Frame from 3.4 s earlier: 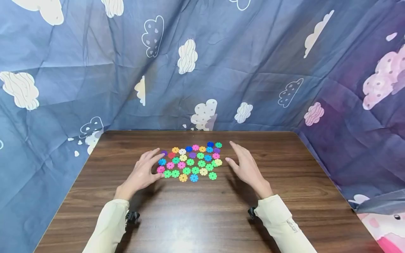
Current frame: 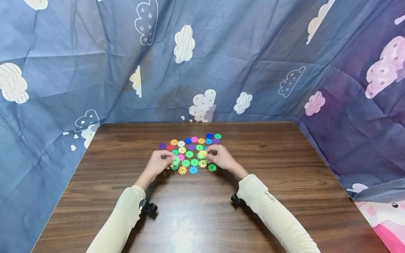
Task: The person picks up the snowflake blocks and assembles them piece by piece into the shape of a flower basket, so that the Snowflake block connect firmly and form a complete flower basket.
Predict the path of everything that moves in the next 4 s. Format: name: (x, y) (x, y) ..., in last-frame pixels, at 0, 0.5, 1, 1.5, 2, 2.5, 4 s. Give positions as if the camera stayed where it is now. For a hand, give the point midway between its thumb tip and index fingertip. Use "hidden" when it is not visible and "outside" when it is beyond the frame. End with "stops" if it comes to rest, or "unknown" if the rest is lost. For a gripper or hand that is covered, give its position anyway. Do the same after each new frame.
green snowflake block: (176, 160) (185, 162) stops
yellow snowflake block: (202, 155) (191, 157) (191, 157) (192, 158) (190, 159) (189, 157) (188, 157)
left hand: (181, 158) (190, 159) (190, 159) (191, 159) (191, 158) (191, 157) (191, 162)
right hand: (211, 157) (200, 158) (200, 159) (200, 160) (199, 160) (197, 158) (207, 163)

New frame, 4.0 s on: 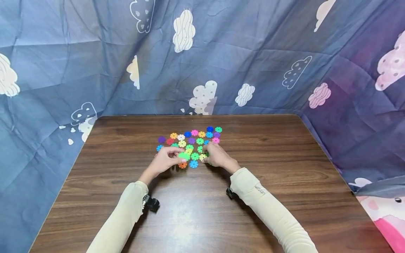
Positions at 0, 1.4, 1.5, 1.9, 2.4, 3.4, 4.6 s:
yellow snowflake block: (203, 157) (193, 154) (193, 154) (191, 154) (190, 152) stops
pink snowflake block: (216, 141) (216, 141) (216, 141) (216, 141) (216, 141) (215, 141) (199, 149)
right hand: (208, 157) (201, 159) (201, 160) (200, 160) (200, 159) (221, 139) (206, 152)

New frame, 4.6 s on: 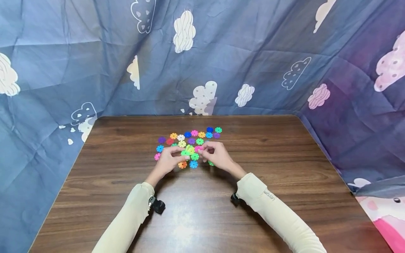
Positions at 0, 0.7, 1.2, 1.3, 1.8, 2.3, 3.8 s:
right hand: (206, 152) (202, 155) (200, 155) (200, 156) (198, 154) (199, 156) (222, 134)

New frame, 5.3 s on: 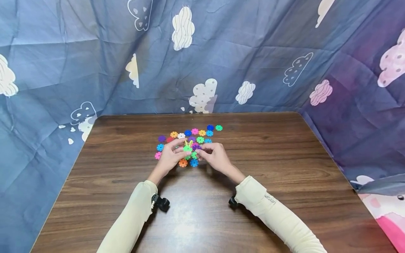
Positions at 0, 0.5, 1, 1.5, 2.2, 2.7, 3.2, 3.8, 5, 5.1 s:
yellow snowflake block: (187, 143) (186, 142) (185, 141) (185, 143) (182, 146) (181, 150) (175, 149) stops
yellow snowflake block: (191, 143) (191, 143) (189, 141) (190, 144) (187, 144) (184, 147) (178, 145) stops
pink snowflake block: (195, 145) (195, 145) (193, 143) (194, 147) (192, 144) (189, 146) (183, 143) stops
purple snowflake block: (197, 147) (196, 149) (193, 148) (193, 150) (196, 148) (194, 148) (188, 146) (190, 145) (188, 141) (188, 142)
pink snowflake block: (195, 131) (195, 131) (195, 131) (195, 131) (195, 131) (195, 131) (195, 131) (194, 133) (192, 144) (191, 145)
right hand: (203, 153) (203, 157) (201, 156) (201, 157) (208, 153) (204, 153) (203, 131) (200, 133) (199, 148) (198, 148)

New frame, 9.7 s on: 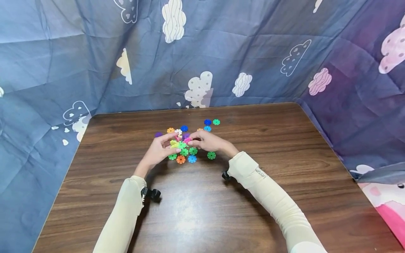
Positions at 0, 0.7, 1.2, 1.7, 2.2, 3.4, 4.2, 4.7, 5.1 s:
green snowflake block: (182, 145) (178, 140) (180, 138) (180, 136) (180, 138) (183, 140) (179, 136) stops
yellow snowflake block: (174, 144) (171, 141) (172, 140) (172, 139) (172, 141) (176, 142) (171, 136) stops
yellow snowflake block: (174, 141) (170, 138) (170, 138) (171, 136) (170, 139) (174, 140) (170, 134) stops
pink snowflake block: (178, 138) (174, 135) (174, 133) (174, 131) (174, 134) (175, 135) (173, 131) stops
purple snowflake block: (184, 138) (179, 134) stops
pink snowflake block: (188, 141) (184, 135) (184, 133) (183, 129) (183, 133) stops
light blue snowflake block: hidden hidden hidden hidden (206, 137) (192, 136) (186, 135) (184, 139) (184, 139)
left hand: (185, 141) (183, 137) (181, 137) (182, 137) (182, 141) (187, 139) (181, 131) stops
right hand: (198, 145) (193, 140) (193, 138) (192, 136) (209, 132) (202, 137) (192, 138) (191, 145) (190, 144)

